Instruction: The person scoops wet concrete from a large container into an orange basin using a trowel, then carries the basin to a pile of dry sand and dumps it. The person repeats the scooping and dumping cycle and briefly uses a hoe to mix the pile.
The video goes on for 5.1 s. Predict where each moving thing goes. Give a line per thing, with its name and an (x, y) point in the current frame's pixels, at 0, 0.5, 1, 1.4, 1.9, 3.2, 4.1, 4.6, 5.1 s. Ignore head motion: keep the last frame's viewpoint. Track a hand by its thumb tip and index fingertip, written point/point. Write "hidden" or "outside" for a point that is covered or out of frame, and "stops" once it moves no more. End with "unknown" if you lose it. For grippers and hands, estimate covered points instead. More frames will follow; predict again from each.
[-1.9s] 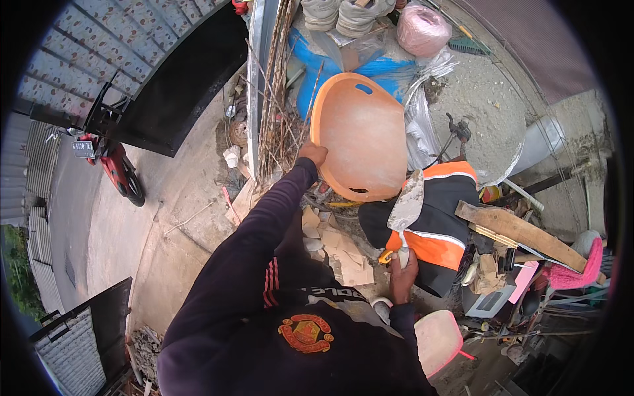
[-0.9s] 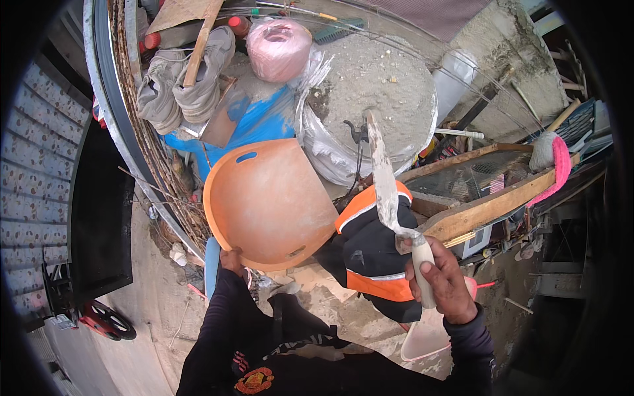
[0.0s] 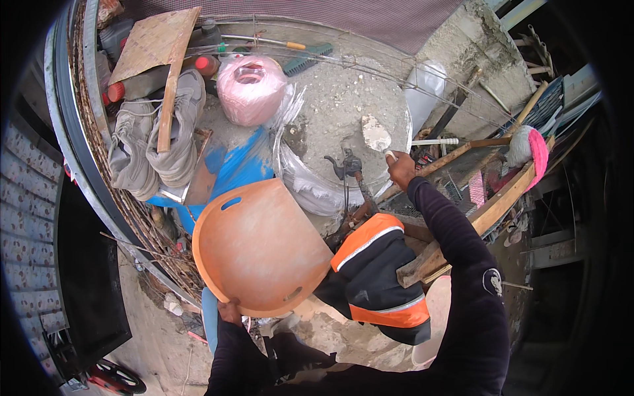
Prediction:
orange plastic basin: (260, 247) (265, 242) stops
metal trowel with white handle: (380, 142) (364, 123) (363, 131) (366, 138) (358, 120) (376, 134) (356, 130) (389, 148) (390, 122)
right hand: (388, 156)/(387, 158) (364, 113)/(363, 121) (367, 135)/(363, 135) (380, 153)/(381, 152) (357, 113)/(358, 120) (382, 145)/(385, 155) (362, 135)/(357, 137) (395, 158)/(392, 161) (389, 117)/(390, 125)

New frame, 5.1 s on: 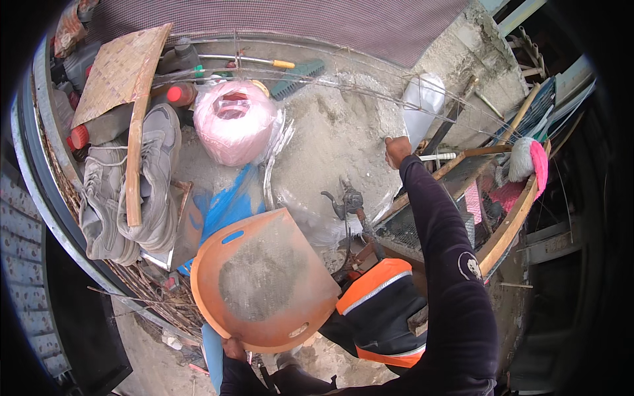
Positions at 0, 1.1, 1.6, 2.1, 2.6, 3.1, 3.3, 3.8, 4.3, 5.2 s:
metal trowel with white handle: (387, 145) (381, 166) (394, 162) (386, 166) (374, 182) (375, 161) (386, 167) (359, 149) (365, 163) (350, 162)
right hand: (387, 139)/(388, 148) (391, 185)/(391, 182) (386, 168)/(389, 174) (387, 156)/(385, 165) (385, 190)/(379, 188) (390, 183)/(391, 175) (396, 177)/(398, 184) (359, 139)/(358, 148) (373, 169)/(368, 165) (355, 163)/(356, 171)

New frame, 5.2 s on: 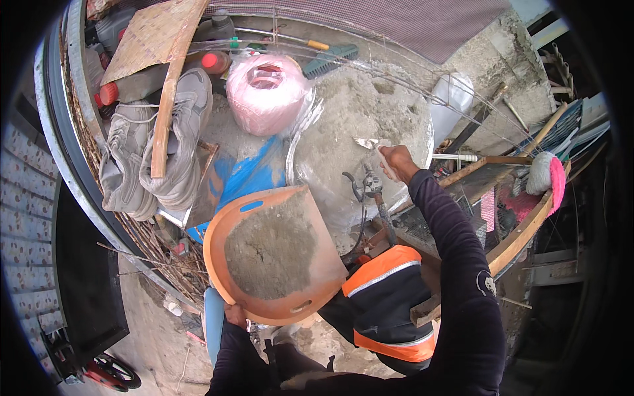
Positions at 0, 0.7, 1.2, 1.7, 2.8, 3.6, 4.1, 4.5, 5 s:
metal trowel with white handle: (374, 148) (378, 146) (363, 160) (387, 140) (407, 147) (398, 157) (370, 163) (378, 150) (377, 139)
right hand: (379, 149)/(379, 157) (380, 148)/(376, 149) (391, 183)/(392, 171) (386, 136)/(387, 148) (414, 168)/(416, 163) (401, 150)/(395, 154) (392, 186)/(393, 176) (386, 155)/(385, 165) (377, 132)/(374, 139)

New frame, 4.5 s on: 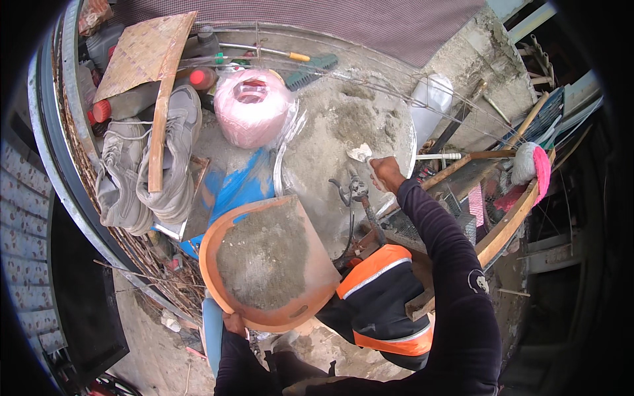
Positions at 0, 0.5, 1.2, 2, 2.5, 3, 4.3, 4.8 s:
metal trowel with white handle: (365, 156) (363, 145) (332, 177) (350, 139) (362, 163) (386, 168) (314, 193) (410, 169)
right hand: (372, 160)/(372, 170) (363, 139)/(360, 146) (363, 197)/(360, 184) (352, 130)/(351, 136) (370, 170)/(366, 168) (392, 175)/(393, 180) (349, 211)/(346, 198) (407, 184)/(411, 180)

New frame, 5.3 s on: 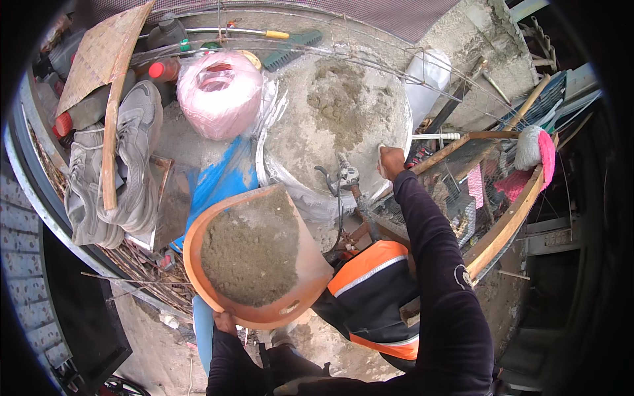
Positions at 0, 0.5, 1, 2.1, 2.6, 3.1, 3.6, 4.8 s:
metal trowel with white handle: (380, 156) (367, 148) (306, 209) (368, 150) (373, 148) (332, 141) (355, 144) (303, 171)
right hand: (381, 148)/(380, 155) (376, 154)/(370, 152) (344, 217)/(336, 201) (370, 139)/(369, 146) (376, 143)/(372, 150) (362, 166)/(361, 154) (352, 144)/(352, 149) (344, 194)/(335, 177)

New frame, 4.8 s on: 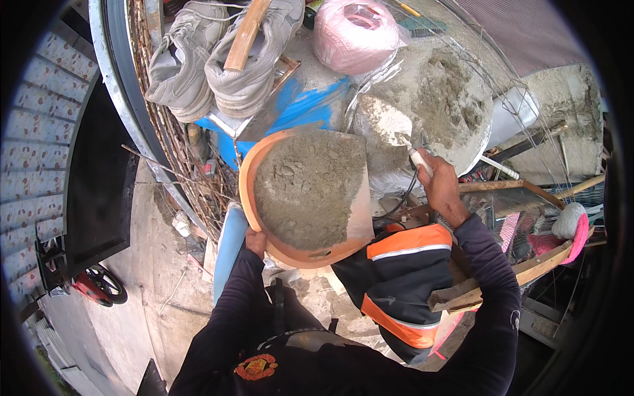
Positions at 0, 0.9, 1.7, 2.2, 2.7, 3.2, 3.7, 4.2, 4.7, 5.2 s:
metal trowel with white handle: (398, 134) (478, 133) (447, 142) (452, 147) (423, 148) (464, 130) (438, 137) (457, 132) (394, 146) (463, 170)
right hand: (425, 170)/(423, 152) (473, 132)/(476, 135) (443, 144)/(444, 151) (454, 144)/(449, 144) (438, 160)/(431, 152) (469, 157)/(472, 149) (440, 130)/(438, 136) (464, 144)/(459, 141) (421, 176)/(420, 161) (462, 177)/(462, 178)

